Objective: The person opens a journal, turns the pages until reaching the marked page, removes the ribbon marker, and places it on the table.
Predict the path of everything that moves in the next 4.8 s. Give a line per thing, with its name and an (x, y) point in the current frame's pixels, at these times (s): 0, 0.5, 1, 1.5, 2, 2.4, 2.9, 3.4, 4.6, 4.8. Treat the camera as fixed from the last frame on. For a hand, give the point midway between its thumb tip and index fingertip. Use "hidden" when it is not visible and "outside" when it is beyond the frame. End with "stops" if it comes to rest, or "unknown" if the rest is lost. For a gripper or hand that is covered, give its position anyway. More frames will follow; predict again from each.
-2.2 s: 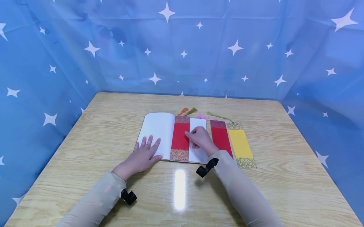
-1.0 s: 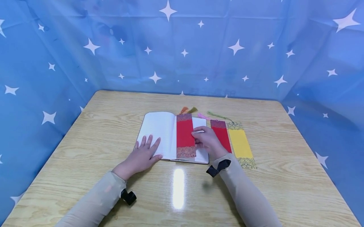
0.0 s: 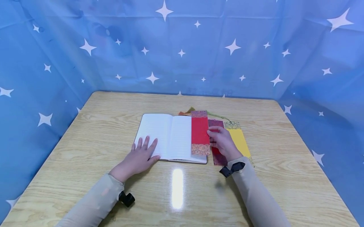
red bookmark with orange tassel: (200, 132) (211, 129) (220, 128) (231, 128) (240, 134) (248, 138) (253, 141) (257, 142) stops
right hand: (212, 130) (223, 128) (233, 126) (243, 127) (253, 131) (261, 135) (266, 138) (270, 139) (263, 136) (258, 136)

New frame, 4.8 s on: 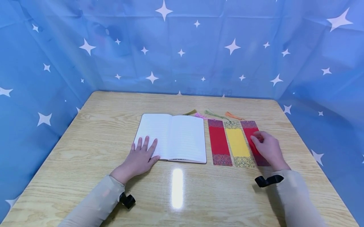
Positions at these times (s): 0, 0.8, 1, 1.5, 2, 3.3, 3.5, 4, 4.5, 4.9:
right hand: (258, 136) (244, 135) (239, 135) (231, 135) (222, 138) (203, 152) (202, 152) (199, 149) (195, 146) (195, 143)

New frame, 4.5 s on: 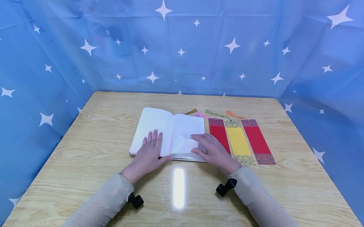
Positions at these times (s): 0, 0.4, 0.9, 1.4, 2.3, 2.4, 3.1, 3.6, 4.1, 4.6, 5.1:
left hand: (171, 145) (173, 142) (170, 140) (166, 139) (161, 145) (161, 145) (162, 147) (162, 147) (164, 148) (167, 146) (175, 145)
right hand: (196, 145) (195, 142) (197, 142) (199, 146) (204, 146) (204, 147) (202, 150) (202, 148) (201, 146) (199, 143) (198, 141)

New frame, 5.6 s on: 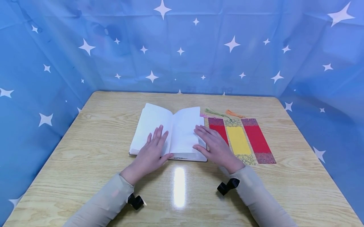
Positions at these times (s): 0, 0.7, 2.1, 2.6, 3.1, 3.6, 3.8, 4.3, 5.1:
left hand: (174, 143) (167, 138) (164, 145) (163, 147) (165, 149) (165, 149) (166, 148) (169, 148) (171, 144)
right hand: (198, 139) (199, 140) (202, 149) (201, 151) (201, 151) (200, 150) (200, 149) (197, 146) (198, 141)

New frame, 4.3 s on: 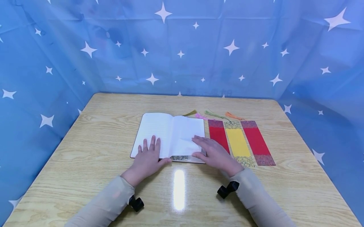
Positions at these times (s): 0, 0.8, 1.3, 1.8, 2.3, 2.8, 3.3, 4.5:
cream bookmark with olive tassel: (180, 158) (180, 158) (180, 158) (180, 158) (180, 158) (180, 158) (179, 137) (182, 137)
left hand: (169, 149) (171, 146) (166, 142) (162, 141) (162, 144) (164, 146) (164, 149) unknown
right hand: (197, 148) (198, 143) (197, 140) (196, 140) (194, 139) (191, 138) (190, 135) (188, 135)

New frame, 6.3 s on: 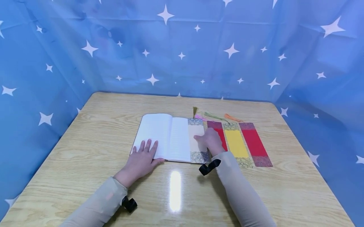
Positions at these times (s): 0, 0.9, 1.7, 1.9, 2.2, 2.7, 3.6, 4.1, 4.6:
cream bookmark with olive tassel: (198, 140) (207, 143) (222, 142) (226, 142) (231, 142) (241, 140) (255, 139) (261, 139) (267, 142)
right hand: (203, 138) (216, 137) (230, 135) (234, 135) (239, 135) (251, 134) (263, 133) (270, 132) (275, 135)

